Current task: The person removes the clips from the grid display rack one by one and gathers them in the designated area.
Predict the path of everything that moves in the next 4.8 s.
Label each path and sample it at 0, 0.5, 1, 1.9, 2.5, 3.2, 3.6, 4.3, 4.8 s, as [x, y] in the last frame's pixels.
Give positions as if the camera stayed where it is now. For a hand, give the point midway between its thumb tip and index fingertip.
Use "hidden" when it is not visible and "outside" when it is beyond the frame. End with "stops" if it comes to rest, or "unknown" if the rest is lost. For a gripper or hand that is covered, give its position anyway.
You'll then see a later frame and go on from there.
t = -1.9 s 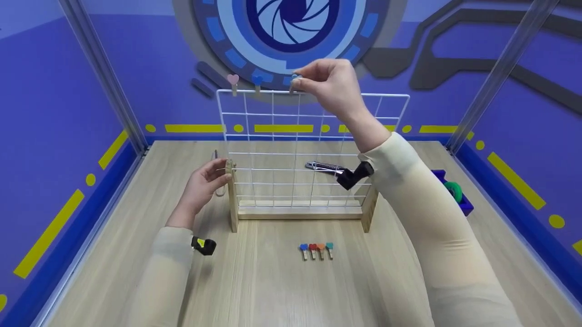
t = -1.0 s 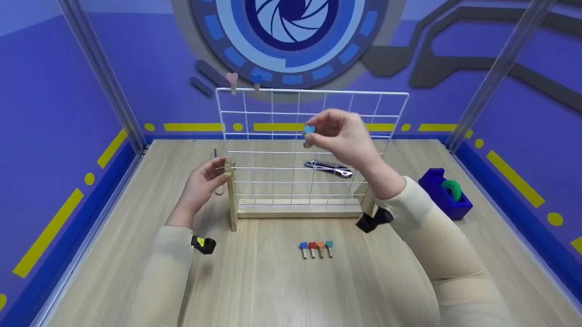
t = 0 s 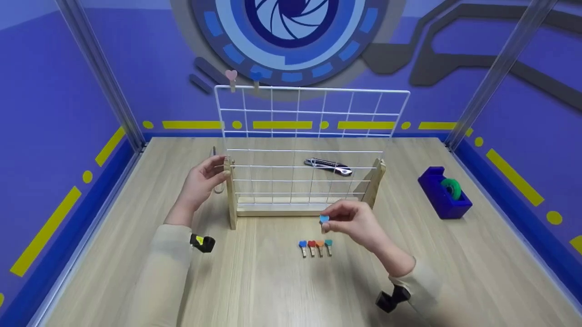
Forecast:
light blue heart clip: [324, 223] [311, 266] [307, 274] stops
right hand: [324, 224] [312, 265] [309, 272] [311, 270] [316, 223] [294, 149] [275, 96] [257, 78] [258, 83]

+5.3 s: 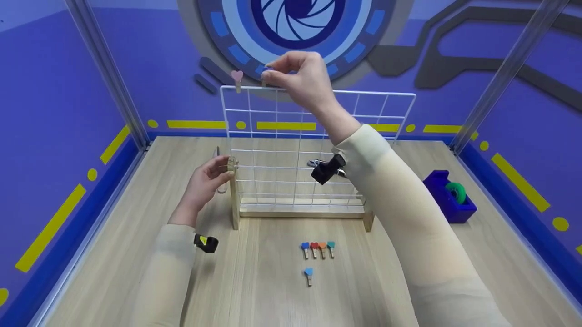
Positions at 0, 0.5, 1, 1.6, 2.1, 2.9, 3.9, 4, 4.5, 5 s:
dark blue heart clip: [266, 75] [290, 100] [309, 151] [322, 195] [331, 227] [319, 275] stops
right hand: [269, 78] [289, 101] [309, 152] [322, 196] [332, 226] [320, 274] [324, 268] [327, 262] [323, 224] [301, 179]

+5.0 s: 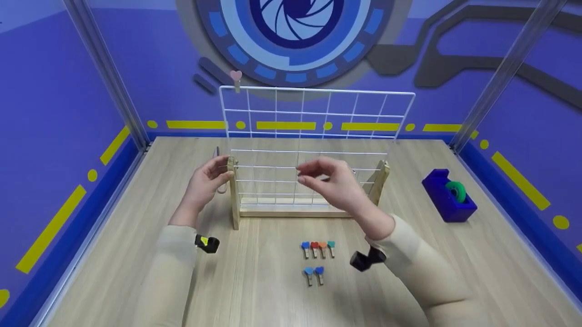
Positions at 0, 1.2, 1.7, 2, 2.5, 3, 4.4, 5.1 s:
pink heart clip: [236, 80] [237, 80] [236, 81] [237, 80] [242, 89] [280, 130] [337, 246] [329, 273]
right hand: [301, 178] [238, 77] [238, 83] [240, 81] [243, 89] [280, 128] [338, 244] [330, 270]

